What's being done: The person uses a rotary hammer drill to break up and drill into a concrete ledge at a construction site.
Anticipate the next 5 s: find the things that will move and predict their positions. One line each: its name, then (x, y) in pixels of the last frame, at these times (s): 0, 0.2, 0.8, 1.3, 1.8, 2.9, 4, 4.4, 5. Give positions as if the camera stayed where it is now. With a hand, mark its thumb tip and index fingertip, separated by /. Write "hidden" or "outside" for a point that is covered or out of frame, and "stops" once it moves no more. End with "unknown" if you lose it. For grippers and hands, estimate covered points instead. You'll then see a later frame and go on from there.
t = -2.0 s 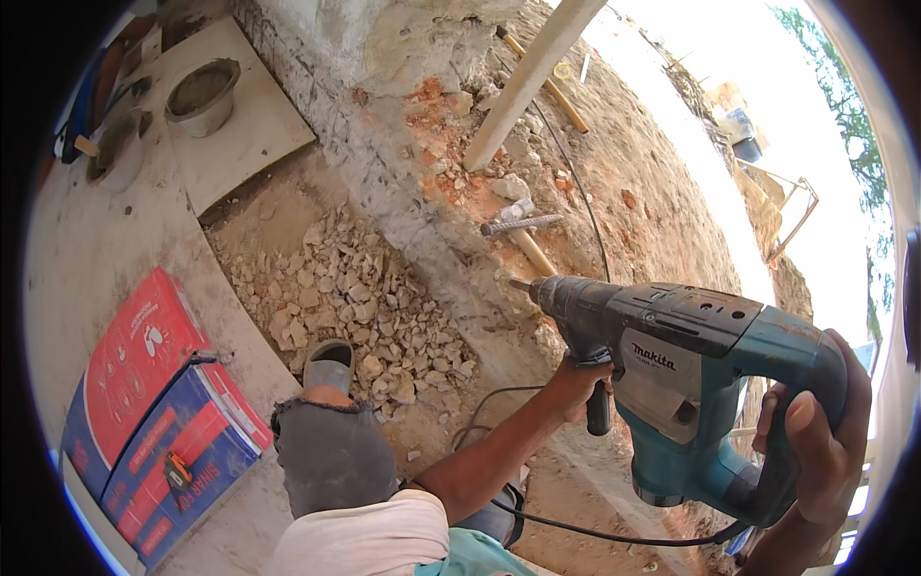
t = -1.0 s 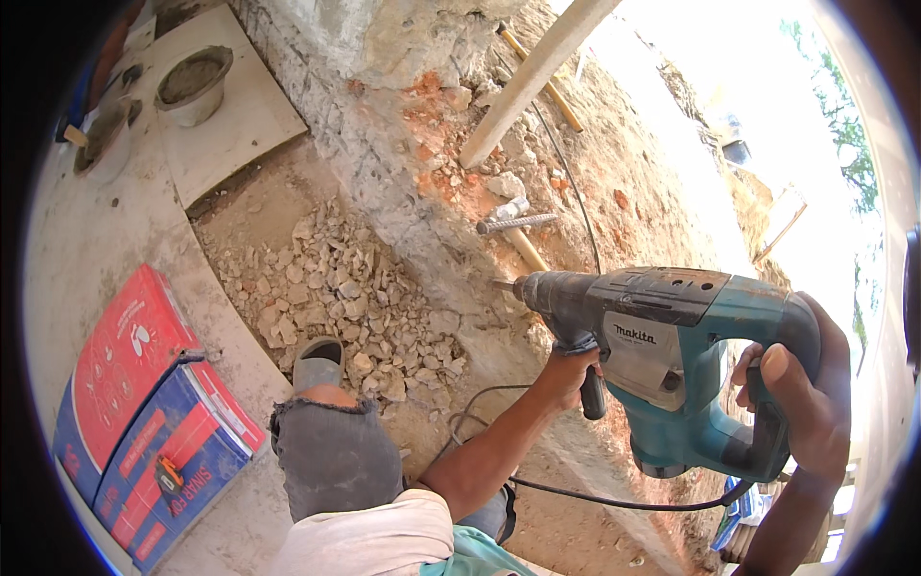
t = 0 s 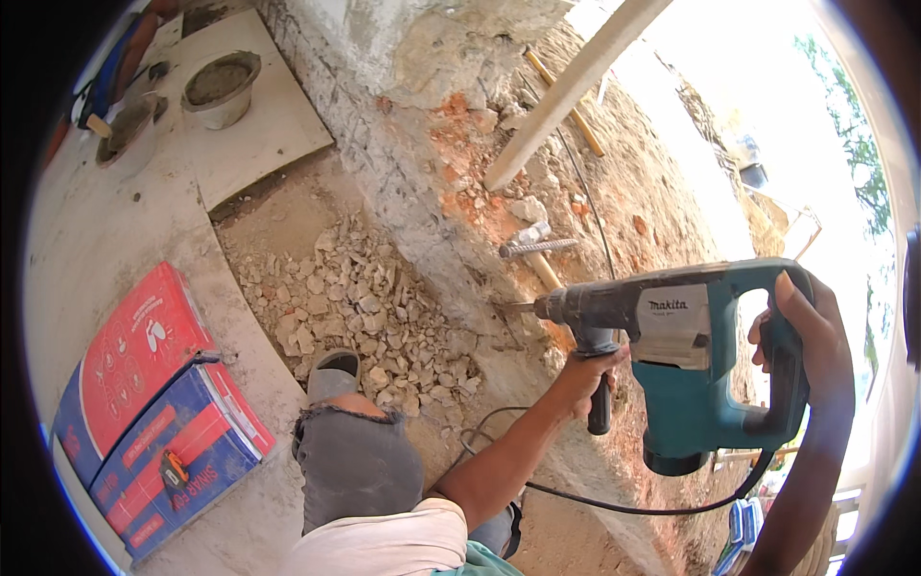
teal Makita rotary hammer drill: (684, 346) (676, 360) (642, 386) (606, 381) (572, 357) (577, 398) (547, 400) (542, 429) (474, 461)
left hand: (625, 348)/(617, 356) (619, 358)/(613, 358) (585, 370)/(582, 369) (563, 377)/(575, 364) (554, 350)/(571, 336) (537, 392)/(537, 400) (516, 388)/(519, 382) (496, 402)/(500, 406) (459, 453)/(467, 450)
right hand: (778, 271)/(761, 289) (775, 312)/(756, 312) (724, 386)/(718, 366) (617, 422)/(652, 376) (566, 390)/(606, 361) (604, 387)/(620, 373) (566, 406)/(587, 393) (590, 426)/(595, 416) (495, 522)/(511, 495)

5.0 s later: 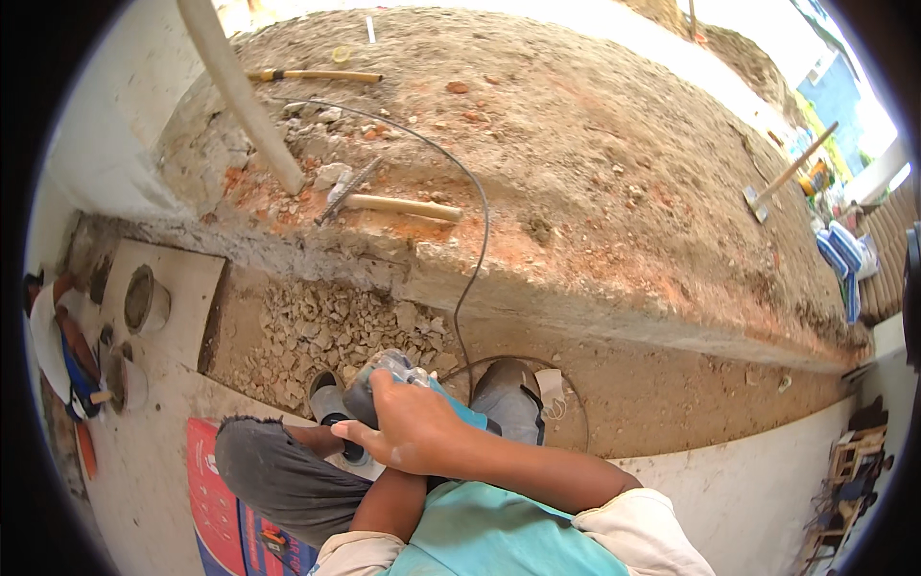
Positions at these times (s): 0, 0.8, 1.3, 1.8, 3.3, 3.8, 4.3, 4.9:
teal Makita rotary hammer drill: (403, 386) (331, 319) (319, 349) (331, 347) (292, 366) (312, 358) (374, 332) (439, 348)
black power cord: (475, 274) (475, 274) (459, 321) (467, 325) (647, 303) (629, 332) (626, 291) (626, 291)
left hand: (433, 388)/(447, 381) (393, 358)/(392, 364) (388, 353)/(382, 368) (399, 353)/(393, 367) (372, 359)/(366, 367) (388, 356)/(382, 369) (412, 340)/(408, 350) (426, 352)/(428, 358)
right hand: (345, 425)/(391, 397) (314, 357)/(339, 319) (441, 349)/(456, 337) (466, 341)/(489, 323) (630, 308)/(656, 299) (570, 344)/(584, 333) (539, 335)/(535, 323) (452, 359)/(472, 325)

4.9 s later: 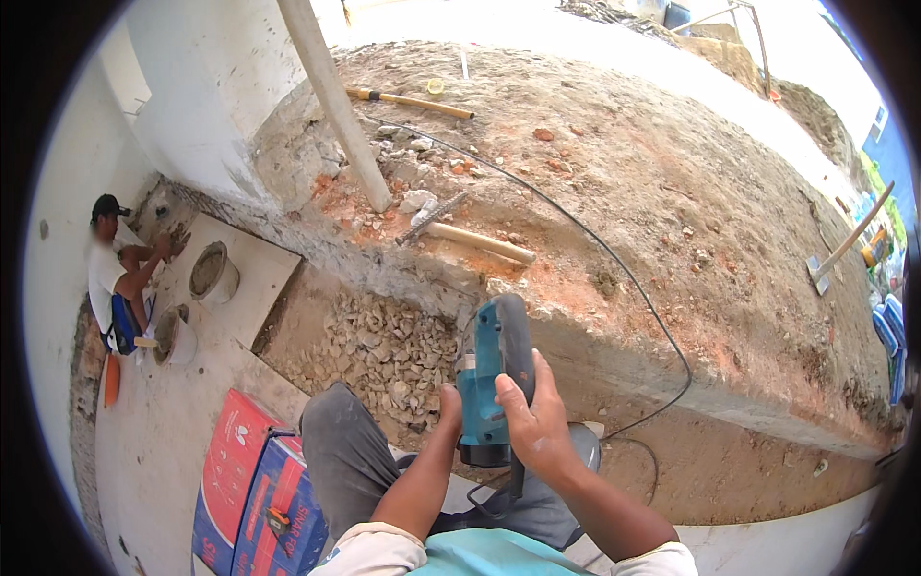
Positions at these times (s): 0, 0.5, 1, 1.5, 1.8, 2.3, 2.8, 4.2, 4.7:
teal Makita rotary hammer drill: (492, 377) (505, 393) (517, 437) (492, 421) (440, 405) (397, 389) (473, 397) (503, 379) (500, 363)
left hand: (480, 382)/(480, 388) (502, 404)/(513, 406) (509, 420)/(506, 423) (493, 389)/(490, 379) (479, 377)/(484, 380) (448, 361)/(457, 377) (478, 367)/(479, 353) (488, 342)/(488, 342) (483, 348)/(476, 347)
right hand: (501, 380)/(527, 356) (485, 373)/(504, 365) (491, 454)/(534, 436) (458, 500)/(501, 473) (371, 488)/(413, 447) (342, 465)/(372, 419) (422, 457)/(469, 436) (471, 405)/(508, 399) (527, 353)/(534, 366)

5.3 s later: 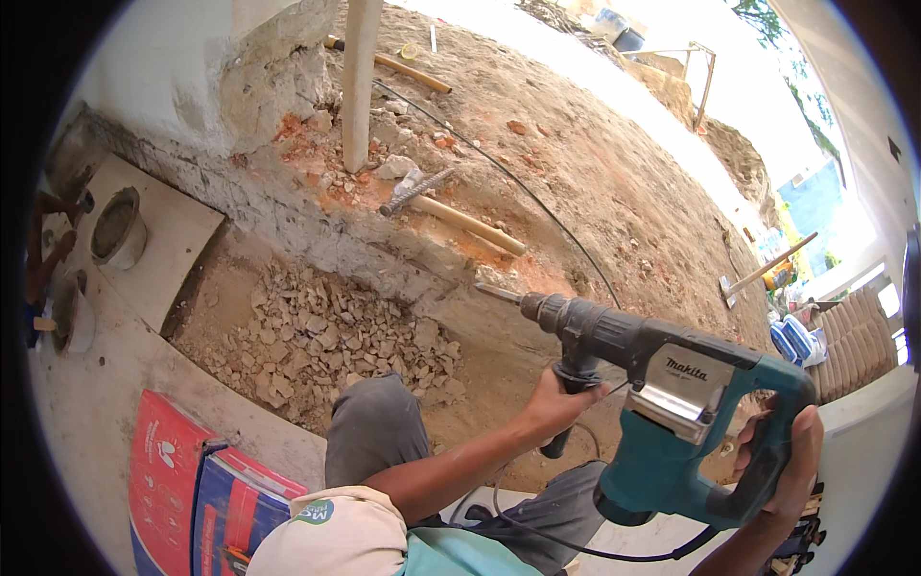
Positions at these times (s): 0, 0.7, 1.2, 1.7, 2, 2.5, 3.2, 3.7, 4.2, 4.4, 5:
teal Makita rotary hammer drill: (676, 403) (713, 227) (692, 209) (685, 239) (683, 220) (662, 184) (703, 275) (736, 302) (699, 254) (693, 220) (662, 337)
left hand: (609, 389)/(597, 387) (654, 278)/(647, 287) (642, 273)/(622, 287) (623, 305)/(611, 313) (623, 282)/(610, 297) (634, 242)/(624, 259) (635, 316)/(622, 323) (653, 338)/(634, 339) (638, 298)/(623, 311) (638, 277)/(624, 291) (594, 365)/(582, 372)
right hand: (816, 398)/(776, 400) (755, 112)/(754, 158) (707, 102)/(716, 133) (711, 125)/(714, 152) (696, 112)/(700, 140) (669, 101)/(680, 128) (749, 202)/(739, 222) (804, 229)/(784, 252) (742, 160)/(738, 194) (714, 131)/(717, 165) (745, 284)/(732, 274)

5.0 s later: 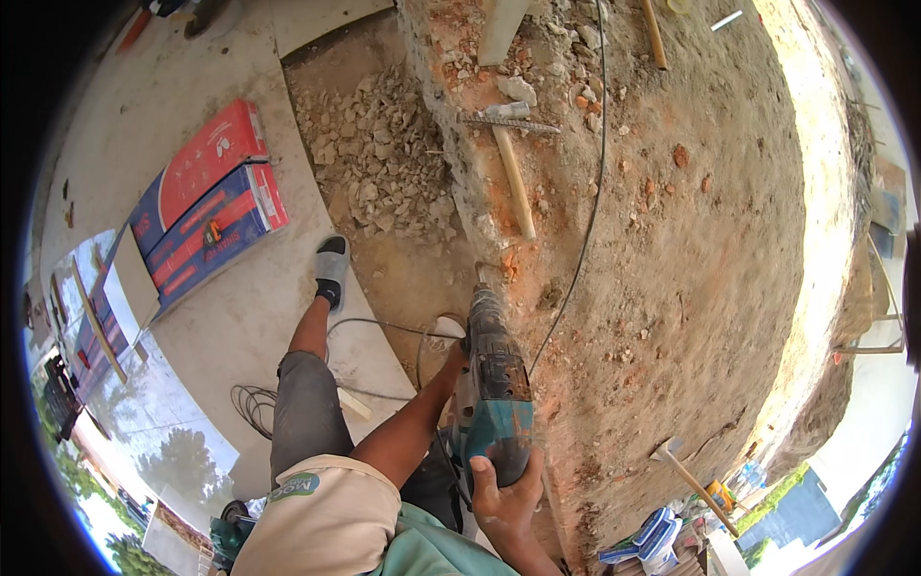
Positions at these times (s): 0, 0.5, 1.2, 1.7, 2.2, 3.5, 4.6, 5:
teal Makita rotary hammer drill: (497, 396) (552, 428) (644, 287) (554, 362) (465, 360) (505, 341) (503, 355) (484, 347)
left hand: (486, 350)/(483, 344) (528, 372)/(515, 359) (588, 289)/(577, 291) (525, 314)/(529, 314) (491, 342)/(503, 342) (506, 329)/(505, 327) (493, 323)/(498, 318) (488, 319)/(492, 311)
right hand: (487, 453)/(518, 444) (588, 502)/(599, 475) (729, 204)/(714, 251) (533, 399)/(572, 387) (360, 407)/(406, 382) (460, 368)/(497, 376) (472, 399)/(508, 394) (433, 407)/(490, 387)

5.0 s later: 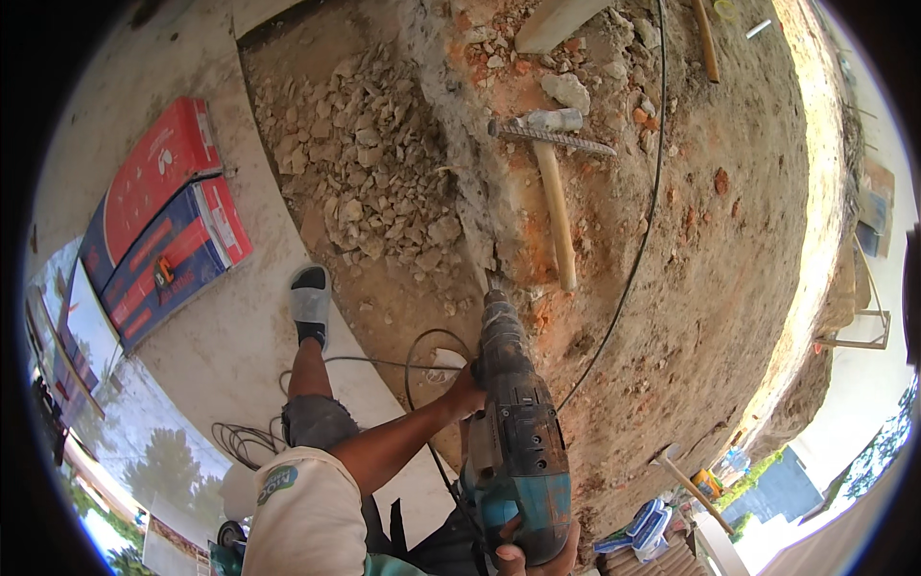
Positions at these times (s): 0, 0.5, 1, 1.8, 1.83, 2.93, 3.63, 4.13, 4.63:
teal Makita rotary hammer drill: (518, 439) (518, 437) (509, 453) (477, 432) (477, 432) (503, 429) (451, 396) (493, 458) (449, 410)
left hand: (508, 384)/(509, 368) (495, 375)/(494, 367) (496, 393)/(496, 377) (491, 371)/(481, 368) (491, 370)/(481, 369) (509, 370)/(513, 348) (484, 363)/(498, 365) (501, 406)/(509, 381) (495, 376)/(485, 383)
right hand: (490, 553)/(542, 503) (519, 532)/(558, 487) (477, 570)/(541, 538) (426, 543)/(478, 524) (427, 543)/(479, 523) (410, 549)/(503, 505) (386, 512)/(443, 483) outside/(486, 558) (375, 517)/(434, 496)

